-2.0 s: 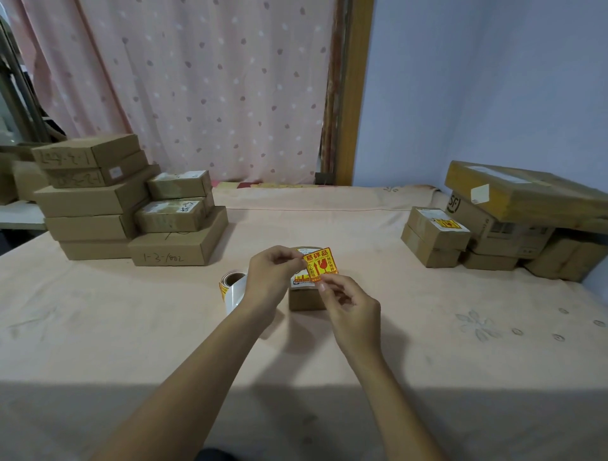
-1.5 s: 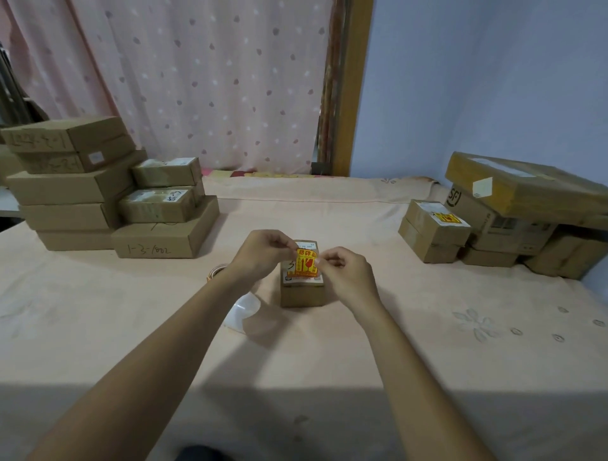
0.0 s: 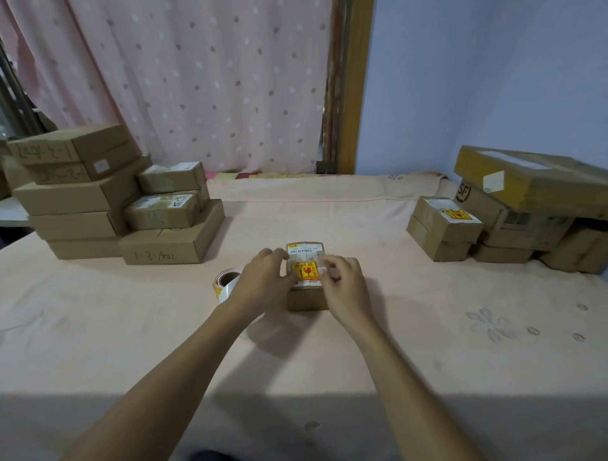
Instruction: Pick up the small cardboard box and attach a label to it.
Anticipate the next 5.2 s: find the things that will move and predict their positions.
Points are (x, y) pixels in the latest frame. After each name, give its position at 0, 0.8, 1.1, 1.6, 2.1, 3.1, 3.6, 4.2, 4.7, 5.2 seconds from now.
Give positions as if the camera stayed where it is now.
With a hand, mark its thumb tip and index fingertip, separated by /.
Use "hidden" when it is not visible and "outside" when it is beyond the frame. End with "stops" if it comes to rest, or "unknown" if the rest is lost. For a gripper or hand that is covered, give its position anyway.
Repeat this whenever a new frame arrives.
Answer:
small cardboard box: (307, 278) (400, 215) (447, 209) (451, 203) (452, 202) (455, 199) stops
small cardboard box: (172, 177) (172, 177) (172, 177) (172, 177) (172, 177) (172, 177) (172, 177) (172, 177) (181, 177) (189, 180)
left hand: (294, 269)/(288, 255) (392, 236)/(396, 216) (445, 231)/(441, 205) (469, 229)/(471, 199) (475, 233)/(473, 201) (377, 224)/(363, 204) (197, 211)/(189, 201) (174, 184)/(162, 168) (176, 187)/(162, 163) (179, 194)/(166, 168)
right hand: (323, 269)/(320, 260) (420, 230)/(429, 222) (476, 218)/(485, 202) (472, 221)/(492, 206) (477, 223)/(497, 209) (407, 218)/(413, 205) (242, 215)/(255, 197) (184, 180)/(202, 174) (186, 173)/(194, 171) (194, 176)/(223, 177)

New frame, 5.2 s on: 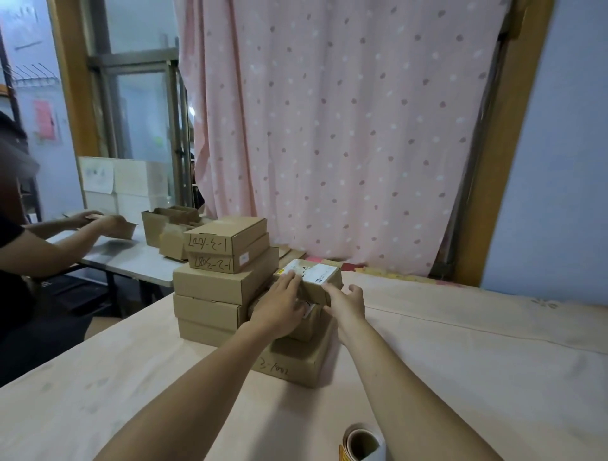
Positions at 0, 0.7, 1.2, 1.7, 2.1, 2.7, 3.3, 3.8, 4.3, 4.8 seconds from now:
small cardboard box: (313, 280) (386, 312) (482, 412) outside outside outside stops
roll of labels: (362, 445) (362, 445) (362, 445) (362, 445) (362, 445) (364, 460) (460, 440) (473, 442) (448, 435) (431, 442)
yellow and red fragile label: hidden hidden hidden hidden hidden hidden hidden hidden (470, 443) (448, 438)
left hand: (307, 300)/(298, 269) (397, 342)/(391, 326) (492, 453)/(488, 434) outside outside outside/(363, 460) outside outside outside outside
right hand: (325, 283)/(350, 285) (393, 344)/(417, 348) outside outside outside outside outside outside outside/(496, 433) outside/(455, 453)

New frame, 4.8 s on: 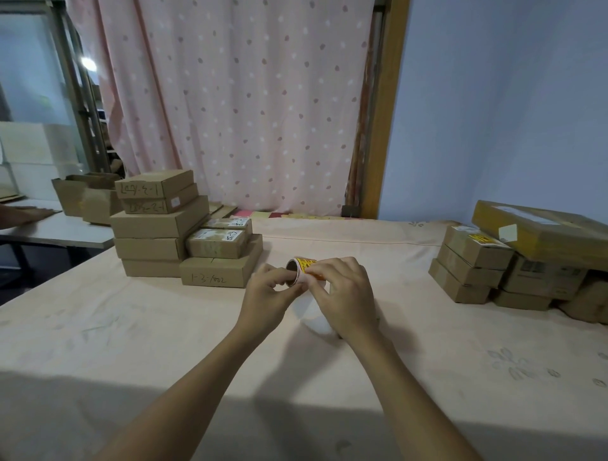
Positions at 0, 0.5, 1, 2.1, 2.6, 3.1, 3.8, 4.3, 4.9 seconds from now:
small cardboard box: (348, 310) (348, 310) (348, 310) (348, 310) (348, 310) (348, 310) (362, 306) (420, 296) (432, 283)
roll of labels: (301, 272) (279, 285) (274, 315) stops
yellow and red fragile label: (306, 263) (318, 268) (338, 283) (359, 304) (354, 302) (354, 306) (433, 280) stops
left hand: (305, 285)/(305, 281) (278, 298)/(275, 296) (264, 327)/(272, 321) (354, 301)/(351, 310) (349, 306)/(348, 307) (352, 302)/(352, 298) (352, 298)/(347, 303) (414, 312)/(414, 295) (432, 304)/(436, 281)
right hand: (309, 273)/(310, 270) (331, 264)/(327, 264) (351, 278)/(348, 279) (377, 299)/(375, 301) (371, 296)/(367, 296) (371, 300)/(367, 299) (373, 314)/(378, 303) (435, 310)/(442, 296) (448, 301)/(455, 289)

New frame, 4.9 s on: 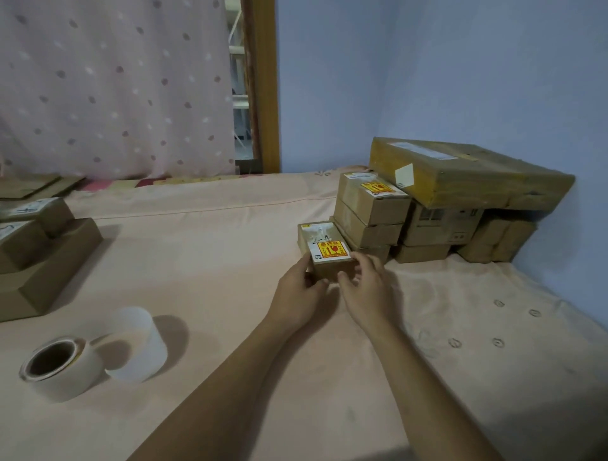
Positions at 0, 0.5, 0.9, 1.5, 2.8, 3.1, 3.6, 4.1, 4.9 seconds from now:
small cardboard box: (19, 244) (19, 244) (19, 244) (19, 244) outside outside (49, 248) (193, 353) outside
left hand: (322, 283)/(325, 251) (320, 281)/(322, 253) (314, 278)/(316, 258) (66, 227)/(72, 220) outside outside (66, 268)/(68, 244) (211, 330)/(215, 321) (69, 355)/(54, 346)
right hand: (343, 273)/(351, 254) (334, 280)/(344, 254) (340, 281)/(347, 261) (209, 263)/(211, 245) outside/(26, 223) outside/(23, 239) (126, 256)/(143, 242) (246, 318)/(261, 316) (270, 315)/(271, 324)

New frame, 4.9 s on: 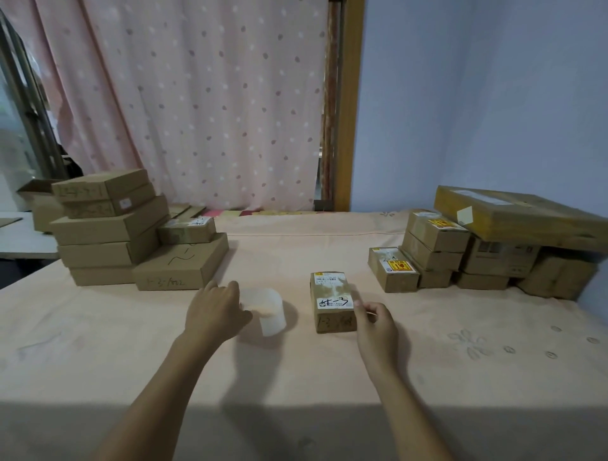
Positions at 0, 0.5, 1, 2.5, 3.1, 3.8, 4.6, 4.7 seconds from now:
roll of labels: (228, 315) (238, 299) (275, 273) (268, 277) (233, 286) (248, 320) (243, 318) (243, 318)
yellow and red fragile label: hidden hidden hidden (275, 274) (298, 272) (308, 283) (330, 292) (333, 294)
left hand: (242, 305)/(233, 299) (249, 305)/(229, 312) (273, 274)/(270, 279) (267, 291)/(266, 288) (225, 301)/(227, 295) (239, 325)/(248, 315) (320, 288)/(320, 301) (321, 290)/(320, 303)
right hand: (359, 303)/(360, 310) (358, 301)/(355, 305) (287, 275)/(287, 285) (266, 282)/(272, 272) (310, 267)/(307, 268) (321, 287)/(319, 287) (349, 287)/(351, 281) (346, 286)/(345, 287)

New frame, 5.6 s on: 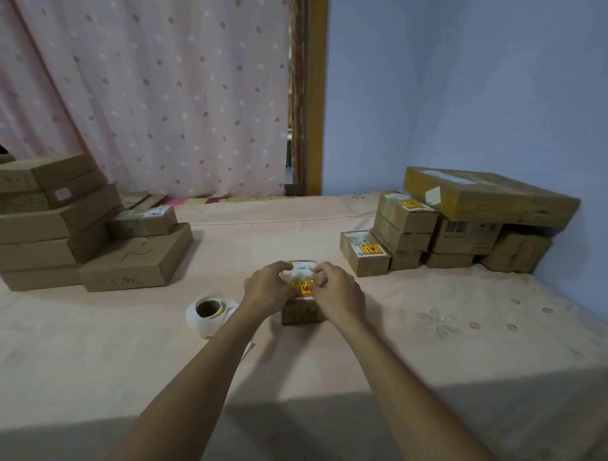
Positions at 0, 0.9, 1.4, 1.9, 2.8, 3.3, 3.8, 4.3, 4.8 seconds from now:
small cardboard box: (302, 295) (309, 278) (359, 240) (364, 237) stops
yellow and red fragile label: (302, 288) (370, 230) (370, 230) (370, 230) (370, 230) (370, 230) (370, 230) (370, 230) hidden
left hand: (298, 290)/(290, 270) (297, 274)/(282, 268) (350, 258)/(353, 243) (366, 260)/(363, 236) (359, 266)/(357, 248) (262, 253)/(256, 237) (147, 250)/(138, 240) (145, 232)/(137, 218) (150, 228)/(149, 213)
right hand: (317, 281)/(314, 270) (322, 282)/(329, 278) (376, 259)/(385, 244) (377, 257)/(392, 242) (374, 266)/(372, 257) (299, 259)/(298, 247) (192, 246)/(196, 236) (165, 228)/(171, 220) (158, 225)/(170, 216)

